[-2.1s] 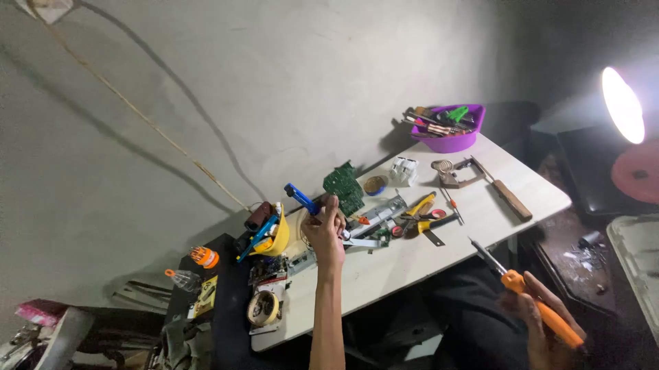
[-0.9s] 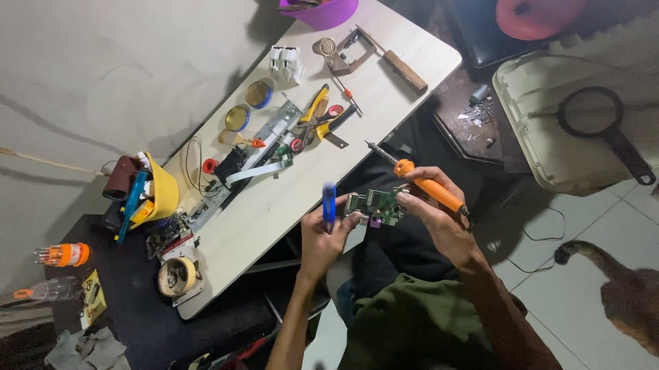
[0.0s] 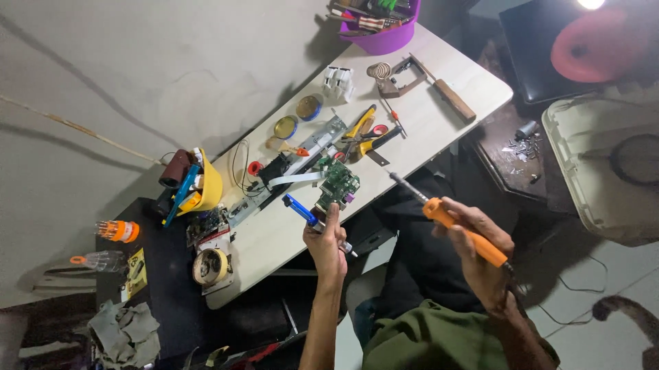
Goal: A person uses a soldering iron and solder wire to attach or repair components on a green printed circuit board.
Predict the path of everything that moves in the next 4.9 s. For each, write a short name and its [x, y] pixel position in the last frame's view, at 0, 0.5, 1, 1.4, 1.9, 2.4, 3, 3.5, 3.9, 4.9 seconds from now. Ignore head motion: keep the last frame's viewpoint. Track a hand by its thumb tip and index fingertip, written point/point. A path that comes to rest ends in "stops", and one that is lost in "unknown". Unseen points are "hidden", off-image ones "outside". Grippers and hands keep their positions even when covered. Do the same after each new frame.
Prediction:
green circuit board: [338, 185] [338, 192] [345, 193] [344, 192] [345, 190] [337, 188] [335, 188] [333, 190] [330, 187] [228, 106]
orange soldering iron: [453, 223] [423, 236] [420, 234] [419, 234] [410, 235] [398, 235] [406, 226] [406, 226] [387, 235] [448, 225]
blue desoldering pump: [314, 222] [313, 225] [317, 224] [316, 225] [315, 213] [307, 211] [308, 220] [306, 223] [303, 218] [227, 157]
left hand: [335, 207]/[334, 210] [334, 212]/[334, 220] [339, 214]/[336, 215] [339, 216]/[335, 217] [340, 211]/[334, 208] [329, 210]/[322, 205] [329, 208]/[323, 204] [330, 208]/[322, 204] [328, 206]/[320, 201] [244, 132]/[239, 124]
right hand: [452, 224]/[444, 199] [412, 241]/[417, 217] [411, 239]/[410, 220] [410, 239]/[409, 220] [403, 242]/[399, 225] [390, 244]/[387, 223] [395, 232]/[394, 215] [394, 228]/[393, 213] [380, 238]/[376, 215] [442, 226]/[441, 210]

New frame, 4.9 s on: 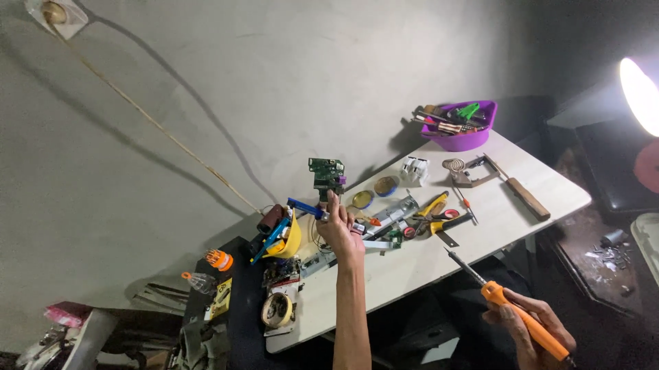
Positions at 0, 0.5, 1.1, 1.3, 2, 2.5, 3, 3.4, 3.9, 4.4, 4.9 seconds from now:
green circuit board: [327, 176] [328, 181] [362, 204] [387, 221] [402, 236] [402, 236] [403, 239] [402, 237] [402, 239] [376, 221] [356, 210]
orange soldering iron: [512, 309] [504, 307] [496, 307] [488, 303] [472, 298] [471, 297] [459, 297] [469, 286] [454, 293] [509, 301] [539, 303]
blue desoldering pump: [318, 213] [320, 219] [345, 239] [359, 252] [372, 264] [372, 263] [369, 263] [369, 262] [372, 264] [352, 250] [340, 245]
left hand: [335, 196]/[332, 189] [337, 202]/[333, 197] [360, 222]/[355, 244] [382, 239]/[374, 259] [396, 254]/[381, 257] [396, 254]/[387, 260] [397, 265]/[382, 259] [395, 258]/[387, 253] [395, 257]/[388, 254] [372, 236]/[362, 263] [359, 230]/[359, 226]
right hand: [505, 309]/[505, 293] [497, 306]/[497, 289] [487, 308]/[490, 293] [478, 308]/[483, 292] [459, 303]/[463, 284] [460, 302]/[464, 283] [446, 309]/[451, 284] [454, 290]/[453, 270] [443, 305]/[442, 279] [509, 301]/[503, 287] [538, 301]/[534, 284]

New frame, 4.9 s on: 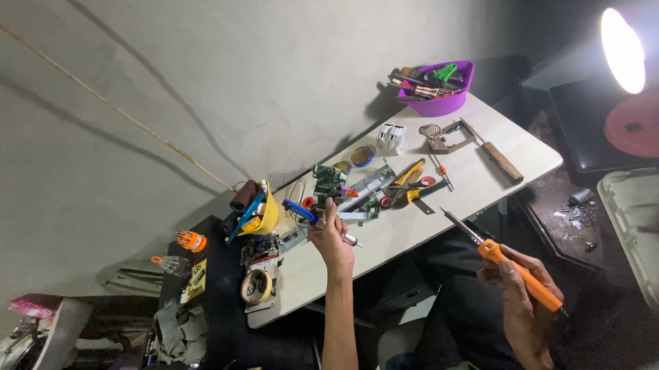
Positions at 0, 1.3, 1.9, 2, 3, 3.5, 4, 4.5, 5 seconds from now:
green circuit board: [329, 183] [370, 217] [381, 228] [382, 229] [373, 233] [379, 236] [387, 232] [384, 229] [380, 229]
orange soldering iron: [507, 265] [474, 144] [443, 120] [439, 121] [448, 128] stops
blue desoldering pump: [315, 220] [341, 237] [349, 235] [350, 234] [344, 231] [337, 234] [317, 243] [314, 250] [314, 250]
left hand: [333, 203]/[333, 199] [361, 231]/[357, 239] [369, 236]/[364, 245] [370, 235]/[359, 249] [365, 235]/[358, 246] [352, 235]/[353, 236] [321, 247]/[314, 229] [338, 241]/[335, 228] [370, 230]/[374, 229]
right hand: [506, 263]/[503, 247] [460, 136]/[466, 139] [431, 118]/[438, 123] [425, 117]/[436, 121] [384, 253]/[369, 216] [388, 250]/[381, 216] [396, 247]/[392, 212] [391, 245]/[391, 209] [399, 233]/[399, 191]

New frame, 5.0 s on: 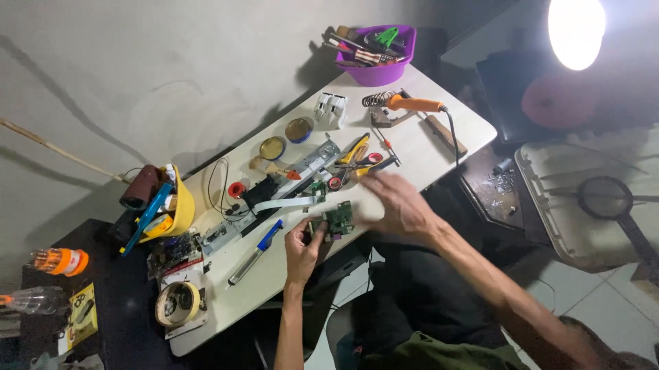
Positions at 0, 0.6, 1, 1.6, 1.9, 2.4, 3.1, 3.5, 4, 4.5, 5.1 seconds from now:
green circuit board: [336, 221] [332, 220] [327, 215] [325, 211] [321, 207] [318, 206] [318, 204] [323, 207] [326, 209] [334, 211] [396, 163]
thin metal pick with orange grip: [387, 144] [386, 139] hidden hidden hidden [451, 256] [459, 247] [467, 229] [466, 230] [450, 225] [446, 185]
left hand: [324, 224]/[328, 222] [319, 222]/[323, 222] [314, 221]/[318, 221] [315, 218]/[315, 216] [311, 218]/[311, 215] [310, 217]/[308, 214] [308, 218]/[307, 216] [315, 219]/[314, 221] [321, 220]/[318, 219] [332, 218]/[328, 219] [389, 168]/[384, 169]
right hand: [356, 223]/[354, 177] [387, 146]/[391, 142] [484, 284]/[481, 271] outside [510, 312]/[478, 273] [451, 247]/[440, 233] [481, 244]/[443, 218] [461, 235]/[462, 207] [469, 222]/[464, 228] [448, 222]/[446, 219] [435, 181]/[437, 173]

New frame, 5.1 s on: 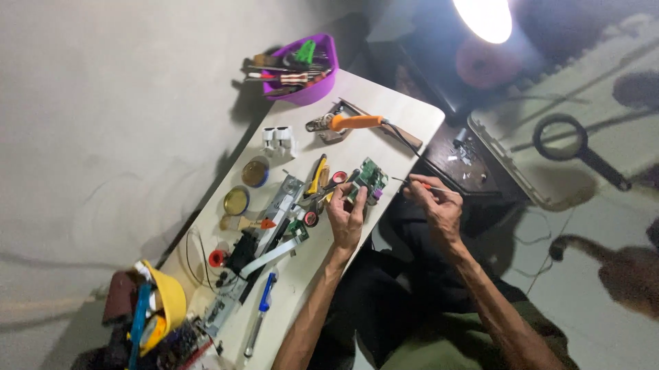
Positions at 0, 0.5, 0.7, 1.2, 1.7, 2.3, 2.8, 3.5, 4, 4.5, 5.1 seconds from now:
green circuit board: [368, 180] [371, 164] [373, 167] stops
thin metal pick with orange grip: [423, 185] [418, 177] [416, 180] [410, 188] [409, 192] stops
left hand: [363, 188]/[359, 189] [363, 170]/[365, 170] [361, 171]/[362, 169] [368, 171]/[368, 170] [371, 175]/[367, 173] [365, 174]/[361, 175] [365, 175]/[360, 177] [365, 174]/[360, 177] [367, 171]/[363, 179] [364, 171]/[361, 179] [371, 169]/[368, 180]
right hand: [411, 184]/[411, 175] [407, 173]/[409, 167] [399, 174]/[405, 171] [392, 179]/[398, 176] [391, 181]/[395, 180] stops

